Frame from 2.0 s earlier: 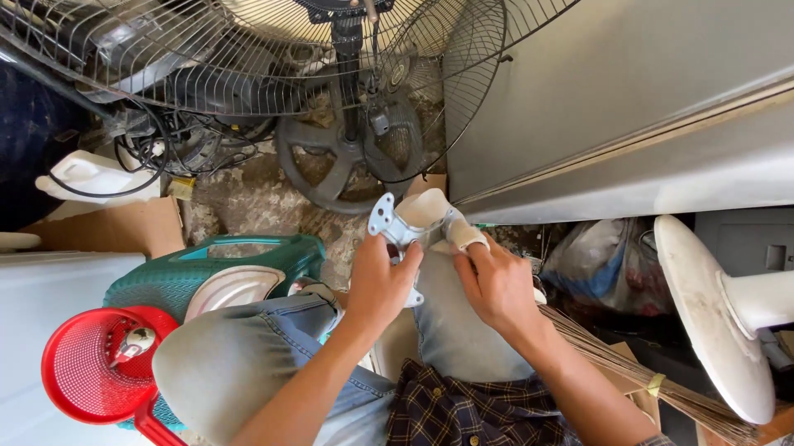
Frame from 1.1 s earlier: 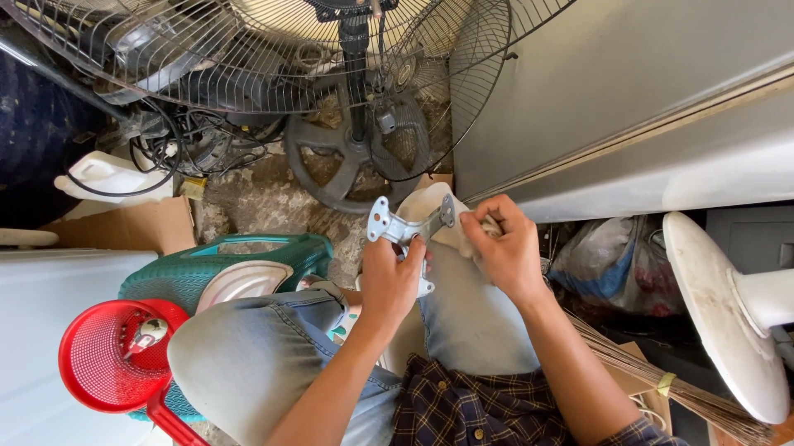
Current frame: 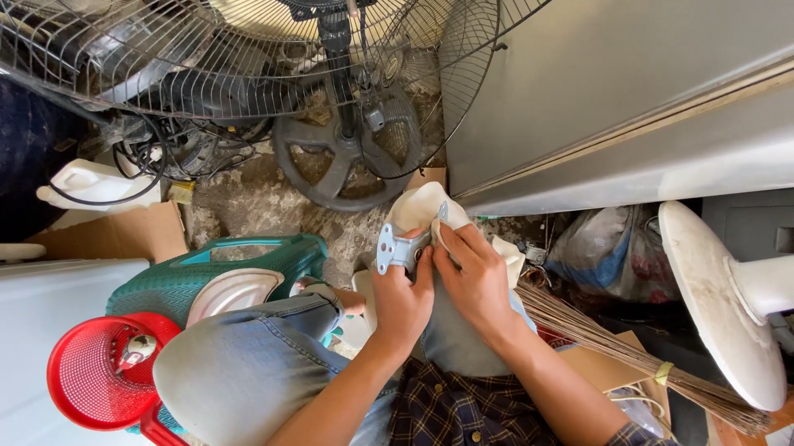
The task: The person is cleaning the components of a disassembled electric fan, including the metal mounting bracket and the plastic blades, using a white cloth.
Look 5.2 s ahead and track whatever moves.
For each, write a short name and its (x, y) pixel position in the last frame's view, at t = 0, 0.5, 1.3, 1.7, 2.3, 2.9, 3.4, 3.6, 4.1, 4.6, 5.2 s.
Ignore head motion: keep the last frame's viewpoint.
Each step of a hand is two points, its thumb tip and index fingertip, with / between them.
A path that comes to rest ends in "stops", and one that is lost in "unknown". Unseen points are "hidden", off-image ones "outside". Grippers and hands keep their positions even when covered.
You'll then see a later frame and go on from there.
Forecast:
three-armed metal bracket: (409, 248) (411, 250) (419, 250) (414, 244) (413, 238) (422, 231) (430, 228) (427, 230) (419, 227) (416, 222) (416, 220)
white cloth: (447, 217) (446, 216) (453, 217) (453, 219) (442, 213) (448, 221) (474, 236) stops
left hand: (427, 242)/(421, 224) (428, 242)/(426, 231) (433, 247)/(430, 232) (431, 247)/(427, 230) (413, 251)/(415, 246) (416, 236)/(423, 231) (423, 237)/(425, 254) (420, 238)/(422, 256) (414, 229)/(422, 250) (407, 230)/(414, 247) (406, 227)/(413, 244)
right hand: (441, 235)/(437, 224) (442, 242)/(438, 230) (451, 245)/(440, 237) (446, 254)/(437, 245) (453, 245)/(439, 224) (441, 238)/(434, 229) (444, 270)/(431, 267) (439, 275)/(428, 270) (433, 276)/(420, 261) (435, 274)/(421, 258) (425, 276)/(412, 257)

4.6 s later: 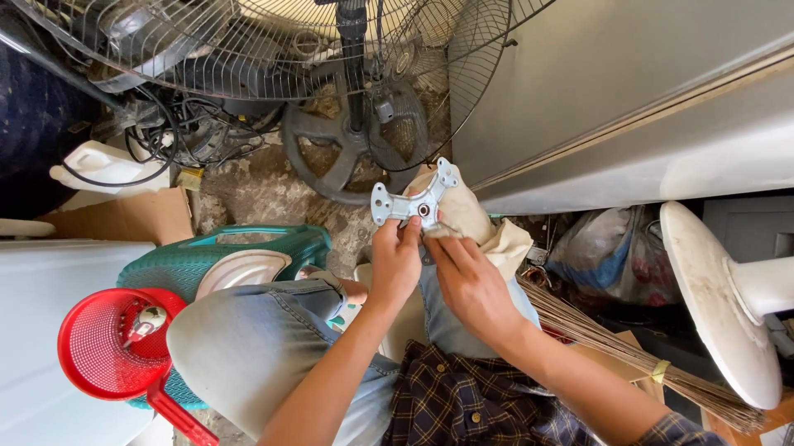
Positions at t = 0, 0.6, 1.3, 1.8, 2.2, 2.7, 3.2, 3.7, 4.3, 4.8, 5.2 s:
three-armed metal bracket: (423, 211) (424, 208) (427, 210) (402, 194) (186, 241) (80, 346) (77, 350) (110, 339) stops
white cloth: (474, 223) (476, 224) (467, 212) (464, 205) (466, 199) (463, 198) (471, 202) (471, 200) (474, 201) stops
white curved fan blade: (241, 271) (241, 271) (241, 271) (241, 271) (241, 271) (241, 271) (241, 271) (241, 271) (241, 271) (231, 299) (224, 304)
left hand: (415, 216)/(421, 234) (415, 213)/(421, 230) (430, 236)/(434, 200) (405, 222)/(408, 188) (188, 249)/(171, 225) (76, 352)/(68, 346) (73, 358)/(52, 368) (74, 391)/(32, 390) (277, 284)/(213, 267) (276, 292)/(210, 279) (273, 318)/(206, 339)
right hand: (441, 259)/(428, 243) (432, 261)/(419, 242) (457, 242)/(437, 237) (465, 238)/(450, 233) (458, 240)/(445, 240) (443, 236)/(430, 234) (430, 233)/(415, 232) (431, 233)/(417, 230) (427, 227)/(415, 229) (428, 227)/(416, 229) (435, 225)/(422, 228)

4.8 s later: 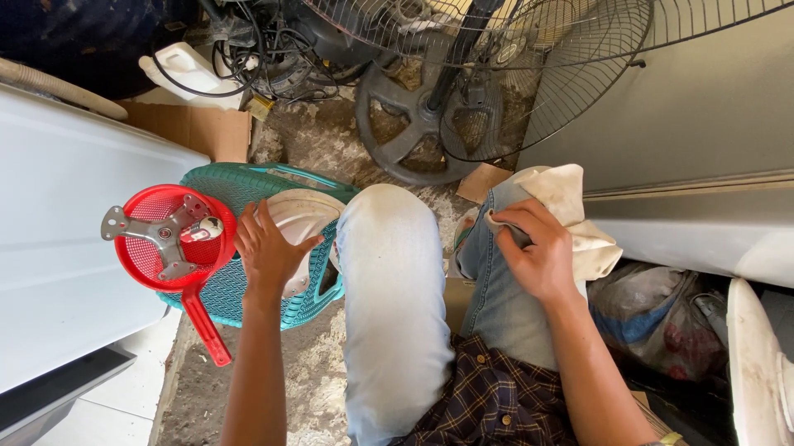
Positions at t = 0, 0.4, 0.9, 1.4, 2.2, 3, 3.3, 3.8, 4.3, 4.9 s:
white cloth: (567, 213) (571, 213) (572, 213) (571, 215) (565, 243) outside (586, 276) (582, 288) (563, 281) (558, 290)
white curved fan blade: (295, 230) (285, 233) (288, 233) (282, 239) (592, 185) (585, 247) (582, 249) (553, 245) (565, 233) (565, 226)
left hand: (322, 238)/(266, 206) (311, 262)/(246, 261) (293, 266)/(244, 262) (269, 275)/(238, 276) (499, 232)/(473, 213) (496, 263)/(492, 243) (492, 258)/(497, 257) (482, 251)/(486, 239) (515, 248)/(498, 228) (514, 246)/(500, 232)
right hand: (504, 223)/(492, 221) (512, 223)/(499, 221) (508, 225)/(495, 223) (508, 225)/(495, 223) (561, 261)/(576, 235) (703, 310)/(740, 287) (584, 263)/(606, 239) (609, 253)/(588, 250) (572, 300)/(583, 266) (634, 316)/(616, 319)

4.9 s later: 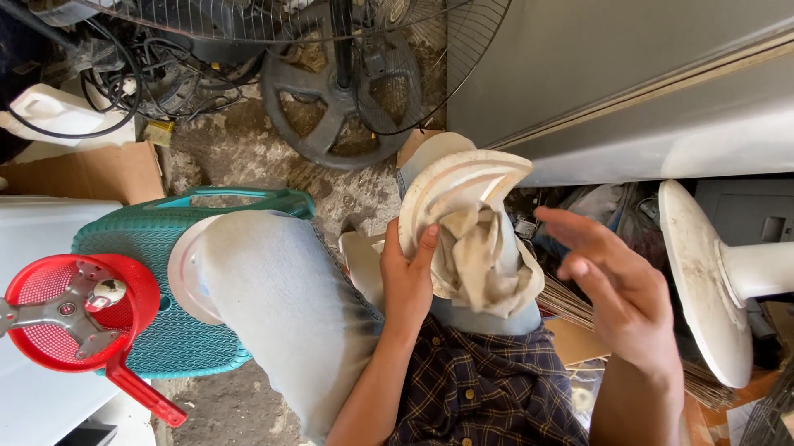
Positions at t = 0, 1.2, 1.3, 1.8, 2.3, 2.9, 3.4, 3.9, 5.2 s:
white cloth: (484, 258) (473, 226) (465, 218) (456, 207) (460, 213) (437, 228) (427, 221) (425, 219) (478, 184)
white curved fan blade: (452, 204) (445, 207) (444, 205) (457, 224) (466, 221) (460, 211) (455, 205) (454, 203) (444, 216)
left hand: (434, 224)/(423, 208) (436, 218)/(418, 208) (433, 220)/(420, 208) (443, 232)/(433, 218) (445, 236)/(435, 221) (430, 236)/(423, 219) (422, 234)/(417, 218) stops
right hand: (558, 266)/(545, 272) (478, 221)/(473, 180) (461, 221)/(451, 182) (455, 208)/(438, 176) (465, 225)/(453, 190) (443, 233)/(430, 204) (435, 234)/(418, 207) (432, 228)/(416, 194) (467, 196)/(463, 158)

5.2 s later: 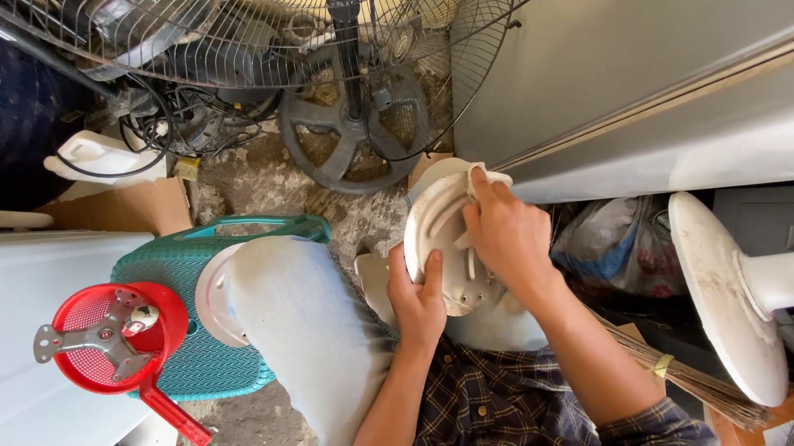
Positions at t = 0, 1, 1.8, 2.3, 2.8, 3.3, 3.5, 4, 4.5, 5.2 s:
white cloth: (479, 204) (467, 221) (572, 266) (515, 256) (477, 237) (441, 250) (437, 250) (443, 239) (459, 218) (429, 240)
left hand: (433, 251)/(422, 239) (434, 252)/(423, 244) (433, 246)/(420, 235) (432, 244)/(420, 236) (400, 251)/(418, 244) (399, 252)/(418, 252) (399, 253)/(419, 252) (404, 250)/(419, 251) (403, 249)/(421, 252) (413, 261)/(422, 252)
right hand: (470, 216)/(464, 180) (470, 221)/(468, 186) (605, 208)/(584, 189) (517, 203)/(521, 223) (457, 233)/(449, 218) (445, 250)/(436, 236) (446, 253)/(436, 237) (445, 256)/(432, 231) (454, 241)/(450, 210) (426, 256)/(434, 228)

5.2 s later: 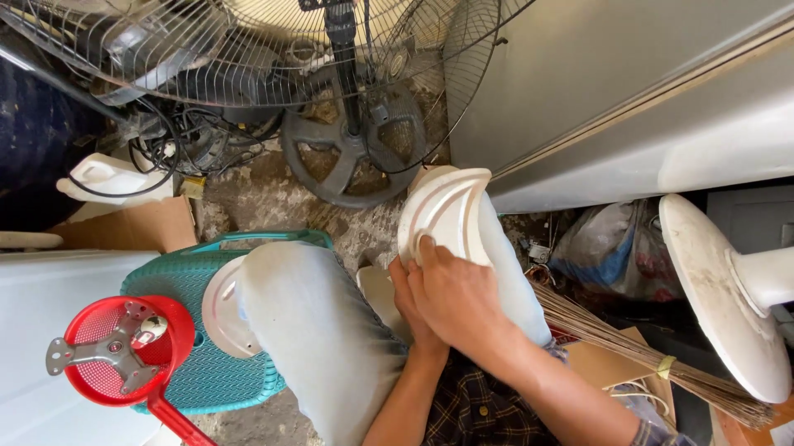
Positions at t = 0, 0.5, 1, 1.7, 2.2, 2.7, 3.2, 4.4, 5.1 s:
white cloth: (426, 245) (439, 219) (416, 247) (425, 223) (445, 215) (464, 204) (458, 247) (477, 270) (471, 224)
left hand: (411, 266)/(420, 258) (407, 267)/(416, 258) (404, 271)/(413, 257) (411, 267)/(406, 248) (405, 268)/(414, 259) (406, 265)/(413, 256) stops
right hand: (423, 260)/(430, 233) (430, 243)/(437, 226) (410, 265)/(418, 245) (425, 243)/(430, 216) (438, 232)/(443, 202) (463, 225)/(459, 199) (459, 270)/(458, 238) (480, 289)/(476, 261) (473, 225)/(470, 198)

